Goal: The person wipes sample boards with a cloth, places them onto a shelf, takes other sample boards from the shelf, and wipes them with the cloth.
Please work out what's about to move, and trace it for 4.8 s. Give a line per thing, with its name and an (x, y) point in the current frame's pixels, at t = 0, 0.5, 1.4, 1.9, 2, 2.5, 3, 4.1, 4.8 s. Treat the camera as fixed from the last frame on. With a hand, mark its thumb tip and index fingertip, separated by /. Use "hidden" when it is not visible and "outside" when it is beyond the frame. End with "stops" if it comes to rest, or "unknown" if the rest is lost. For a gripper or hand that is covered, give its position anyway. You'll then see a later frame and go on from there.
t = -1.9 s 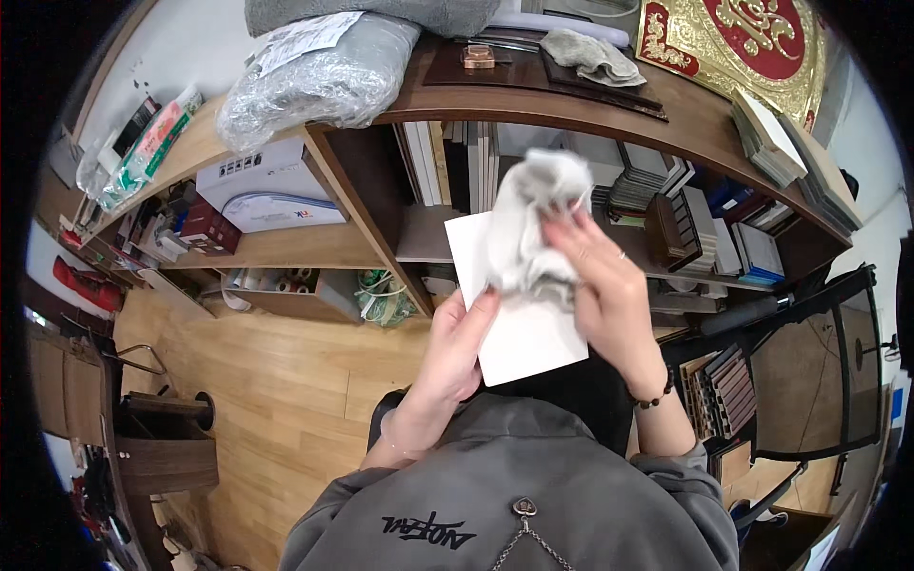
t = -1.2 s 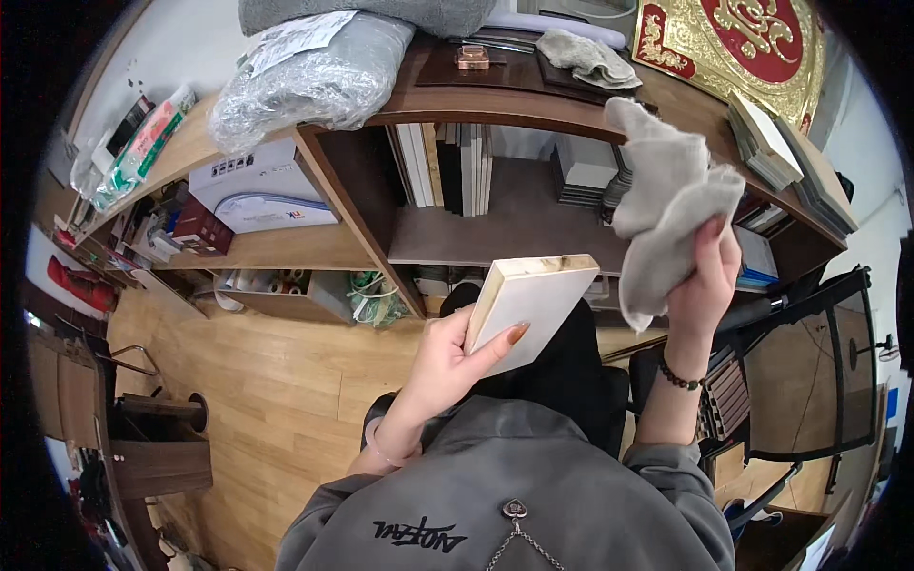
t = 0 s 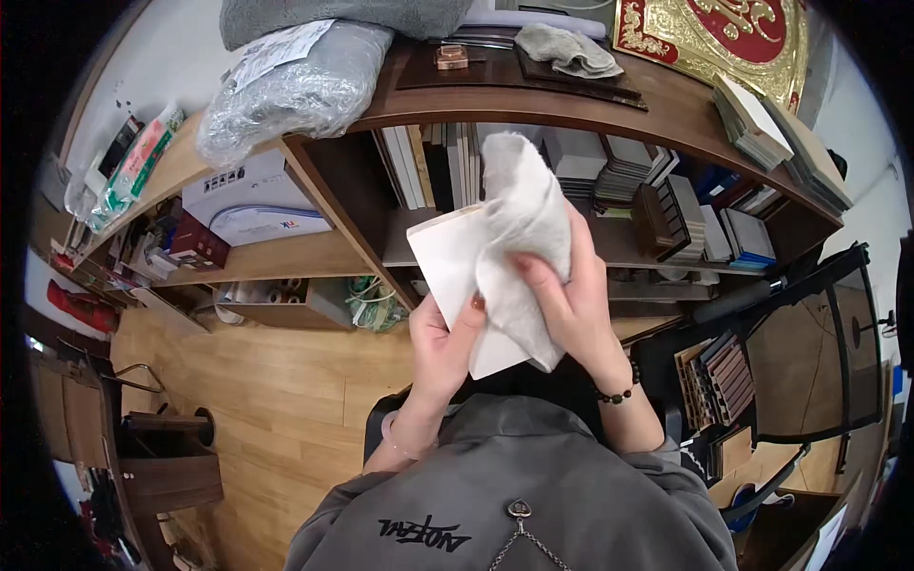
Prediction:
white sample board: (457, 278) (439, 247) (489, 349) (437, 272) (434, 290) (437, 310) (461, 317) (452, 311) (461, 300)
off-white cloth: (523, 243) (512, 268) (428, 277) (459, 339) (554, 351) (465, 239) (583, 274) (553, 228) (548, 200)
left hand: (468, 293)/(474, 276) (449, 274)/(459, 251) (390, 265)/(459, 226) (359, 262)/(430, 222) (353, 258)/(428, 220) (384, 281)/(433, 233) (418, 292)/(455, 285) (448, 329)/(447, 286) (463, 326)/(455, 279)
right hand: (561, 223)/(551, 199) (524, 259)/(524, 236) (481, 316)/(446, 263) (529, 346)/(497, 324) (584, 325)/(559, 291) (477, 273)/(493, 233) (595, 257)/(588, 219) (569, 258)/(558, 217) (554, 268)/(539, 233)

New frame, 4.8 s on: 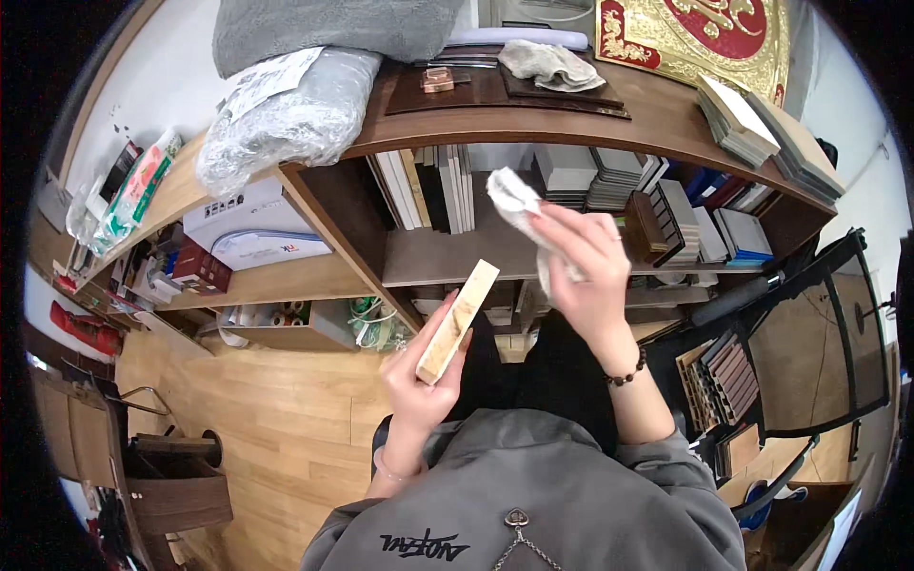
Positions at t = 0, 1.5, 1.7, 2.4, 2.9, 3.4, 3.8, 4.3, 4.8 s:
white sample board: (457, 321) (490, 315) (473, 294) (460, 308) (538, 309) (584, 348) (556, 349) (593, 340) (662, 273)
off-white cloth: (531, 221) (561, 318) (580, 298) (524, 238) (660, 241) (714, 358) (660, 373) (654, 423) hidden
left hand: (460, 346)/(450, 302) (455, 351)/(439, 297) (454, 328)/(444, 302) (450, 344)/(438, 314) (508, 331)/(505, 307) (602, 351)/(614, 325) (524, 354)/(526, 327) (562, 363)/(558, 308) outside/(618, 564)
right hand: (542, 286)/(524, 254) (546, 306)/(548, 281) (569, 273)/(584, 237) (553, 284)/(543, 243) (648, 303)/(668, 259) (694, 371)/(706, 347) (681, 340)/(663, 310) (658, 374)/(641, 344) (702, 331)/(685, 321)

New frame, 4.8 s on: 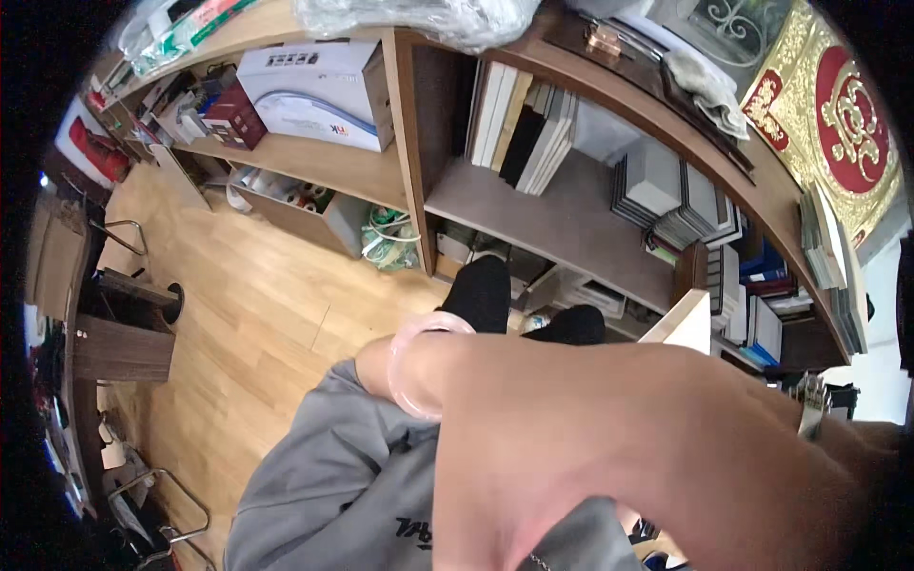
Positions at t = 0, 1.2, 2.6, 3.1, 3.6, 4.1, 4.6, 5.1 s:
white sample board: (683, 324) (666, 321) (547, 260) (553, 242) (533, 261) (487, 243) (600, 294) (616, 271)
off-white cloth: hidden hidden (615, 368) (545, 284) (559, 275) (592, 337) (605, 366) (591, 339)
left hand: outside (488, 560)/(758, 476) (536, 321)/(538, 213) (494, 221)/(565, 231) (486, 213)/(572, 230) (427, 222)/(459, 191) (568, 344)/(596, 254) (555, 278)/(585, 271)
right hand: (692, 395)/(681, 378) (690, 352)/(668, 322) (635, 381)/(625, 341) (544, 325)/(521, 276) (559, 326)/(552, 281) (650, 330)/(627, 308) (678, 315)/(651, 294) (662, 310)/(641, 288)

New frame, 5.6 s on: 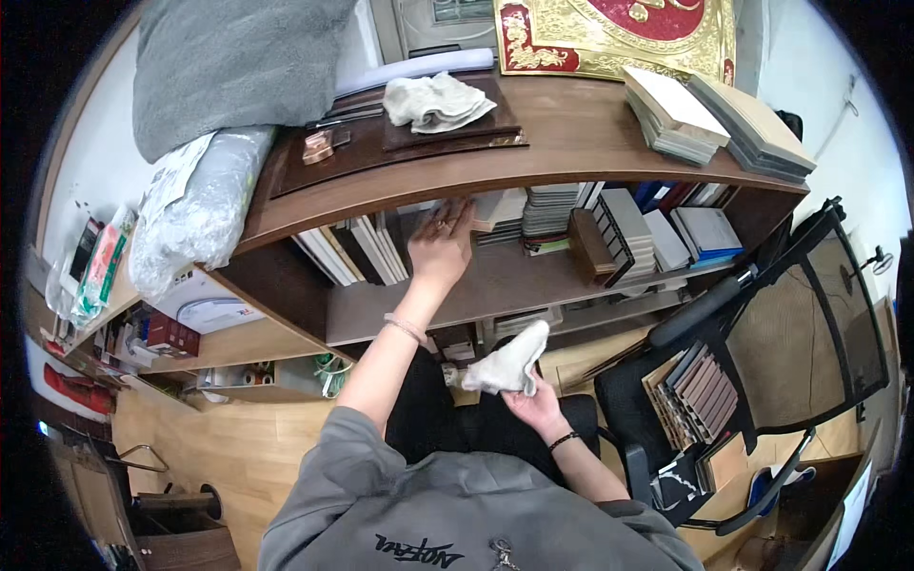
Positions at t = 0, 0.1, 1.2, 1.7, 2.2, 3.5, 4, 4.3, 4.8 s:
white sample board: (483, 208) hidden hidden hidden hidden hidden hidden (496, 190) (496, 190)
white sample board: (677, 104) (677, 104) (677, 104) (677, 104) (677, 104) (618, 153) (469, 152) (337, 339) (293, 387)
off-white cloth: (508, 363) (498, 380) (505, 387) (506, 385) (507, 382) (658, 288) (522, 361) (439, 414) (591, 115)
left hand: (461, 227)/(473, 209) (477, 205)/(483, 192) (465, 201)/(460, 205) (478, 203)/(467, 208) (491, 209)/(479, 204) (580, 176)/(596, 149) (314, 326)/(363, 207) (250, 344)/(325, 260) (223, 400)/(268, 327)
right hand: (535, 364)/(517, 356) (527, 368)/(507, 362) (527, 369)/(498, 366) (526, 369)/(499, 364) (531, 362)/(507, 356) (702, 208)/(654, 188) (506, 268)/(491, 228) (416, 380)/(406, 334) (497, 97)/(509, 75)

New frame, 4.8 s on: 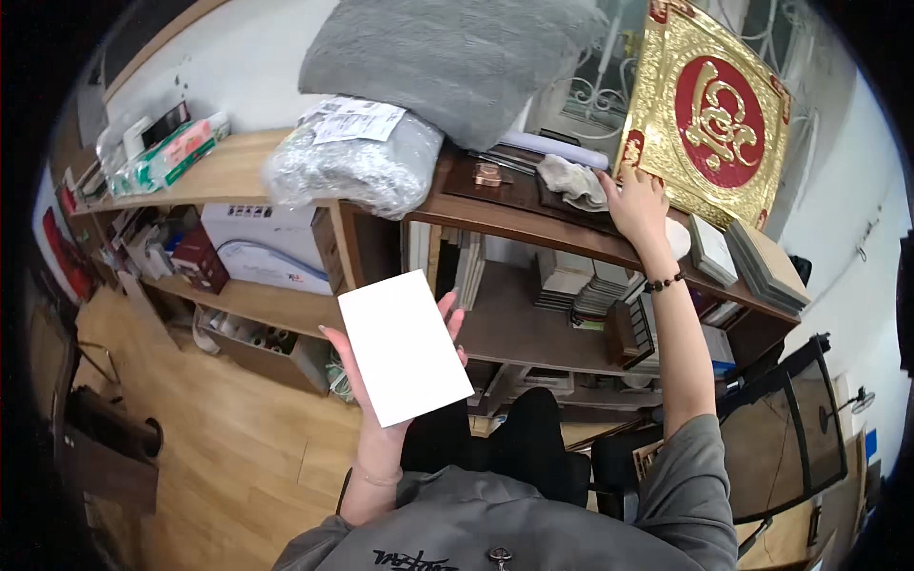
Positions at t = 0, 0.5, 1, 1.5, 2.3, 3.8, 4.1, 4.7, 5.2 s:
white sample board: (404, 347) (420, 355) (432, 378) (390, 382) (342, 346) (292, 418) (352, 358) (336, 374) (310, 374)
off-white cloth: (674, 236) (643, 224) stops
crumpled grey cloth: (573, 180) (491, 213) (386, 304) (364, 315) (356, 378) (286, 384) (371, 354) (362, 436) (366, 455)
left hand: (327, 329)/(419, 285) (329, 329)/(423, 291) (352, 339)/(396, 303) (333, 343)/(395, 298) (278, 363)/(332, 316) (227, 475)/(231, 432) (312, 414)/(287, 367) (250, 389)/(309, 337) (233, 379)/(298, 324)
right hand: (614, 200)/(625, 187) (514, 241)/(506, 192) (432, 336)/(389, 309) (395, 344)/(362, 316) (384, 422)/(349, 376) (287, 422)/(264, 409) (354, 399)/(339, 356) (388, 473)/(340, 470) (397, 464)/(346, 465)

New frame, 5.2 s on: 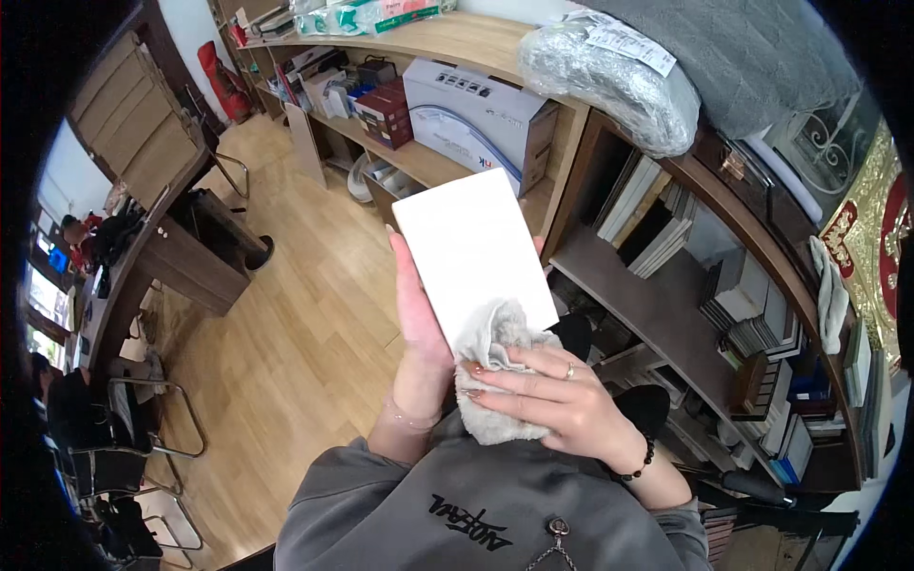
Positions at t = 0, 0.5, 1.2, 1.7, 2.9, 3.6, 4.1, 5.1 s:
white sample board: (473, 260) (512, 269) (524, 288) (579, 326) (591, 330) (590, 284) (608, 292) (602, 307)
off-white cloth: (828, 293) (828, 293) (828, 293) (828, 278) (623, 319) (563, 368) (598, 360) (585, 378)
crumpled grey cloth: (503, 368) (556, 348) (790, 256) (789, 230) stops
left hand: (404, 229)/(506, 204) (454, 228)/(540, 211) (458, 239)/(526, 224) (526, 265)/(604, 269) (577, 293)/(620, 284) (555, 261)/(620, 265) (561, 275)/(620, 269) (551, 295)/(628, 304)
right hand: (533, 393)/(490, 372) (574, 399)/(542, 366) (795, 284)/(807, 227) (824, 303)/(840, 303) (616, 333)/(646, 284) (601, 368)/(577, 359) (618, 360)/(608, 349) (687, 428)/(740, 365)

